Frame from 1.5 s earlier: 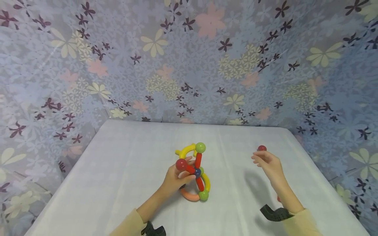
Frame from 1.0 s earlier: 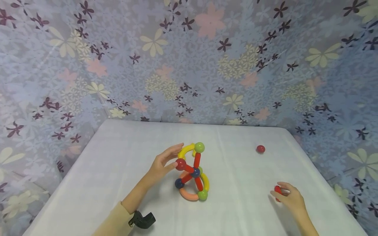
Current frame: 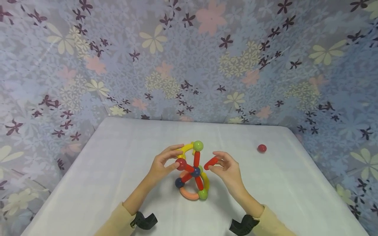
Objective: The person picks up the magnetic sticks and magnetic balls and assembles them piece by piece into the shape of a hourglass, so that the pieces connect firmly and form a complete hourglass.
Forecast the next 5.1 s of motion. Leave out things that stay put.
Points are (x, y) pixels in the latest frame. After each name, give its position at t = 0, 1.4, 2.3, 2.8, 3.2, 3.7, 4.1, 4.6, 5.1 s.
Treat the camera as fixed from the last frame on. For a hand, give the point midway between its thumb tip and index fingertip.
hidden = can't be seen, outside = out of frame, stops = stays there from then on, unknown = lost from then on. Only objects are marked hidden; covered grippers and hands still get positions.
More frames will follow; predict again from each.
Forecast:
straight red magnetic stick: (211, 163) (202, 168) stops
red magnetic ball: (262, 148) hidden (250, 140) (212, 156) (209, 162) stops
curved yellow magnetic stick: (194, 151) (194, 151) (194, 151) (194, 151) (194, 151) (194, 151) (194, 151) (199, 152) (205, 152)
right hand: (216, 159) (260, 139) (251, 140) (215, 155) (210, 161) (215, 148) (207, 147) (201, 146) (212, 150)

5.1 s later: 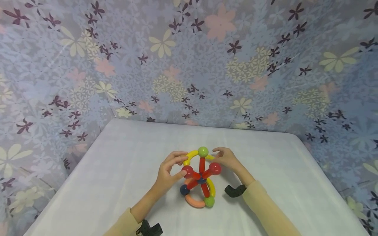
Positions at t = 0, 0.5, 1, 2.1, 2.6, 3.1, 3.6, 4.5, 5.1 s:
straight red magnetic stick: (207, 174) (207, 174) (207, 174) (211, 174) (212, 170) stops
red magnetic ball: (215, 168) (215, 168) (215, 168) (223, 169) (223, 161) (221, 158) stops
curved yellow magnetic stick: (210, 157) (219, 150) (217, 152) (212, 155) (209, 151) stops
curved yellow magnetic stick: hidden hidden hidden (183, 155) (183, 155) (183, 155) (183, 155) (207, 149) (237, 166)
right hand: (217, 155) (223, 146) (220, 149) (219, 149) (215, 146) (212, 142) unknown

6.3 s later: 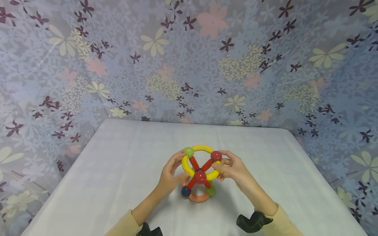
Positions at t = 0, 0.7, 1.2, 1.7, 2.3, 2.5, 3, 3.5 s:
magnetic stick-and-ball hourglass structure: (199, 174) (199, 173) (200, 173) (196, 166) stops
straight red magnetic stick: (207, 165) (207, 165) (207, 165) (203, 157) (202, 155) (202, 155) (202, 154) (199, 152)
red magnetic ball: (216, 156) (216, 156) (215, 155) (211, 148) (209, 146) (210, 146) (208, 144) (204, 141)
curved yellow magnetic stick: (203, 148) (202, 148) (202, 148) (198, 141) (197, 140) (197, 140) (196, 140) (192, 140)
curved yellow magnetic stick: (215, 173) (214, 173) (214, 173) (209, 164) (209, 162) (209, 162) (212, 159) (214, 153)
left hand: (192, 162) (195, 165) (194, 164) (191, 156) (186, 151) (188, 151) (189, 152) (185, 151)
right hand: (219, 157) (218, 157) (218, 156) (213, 149) (214, 145) (214, 146) (212, 143) (211, 140)

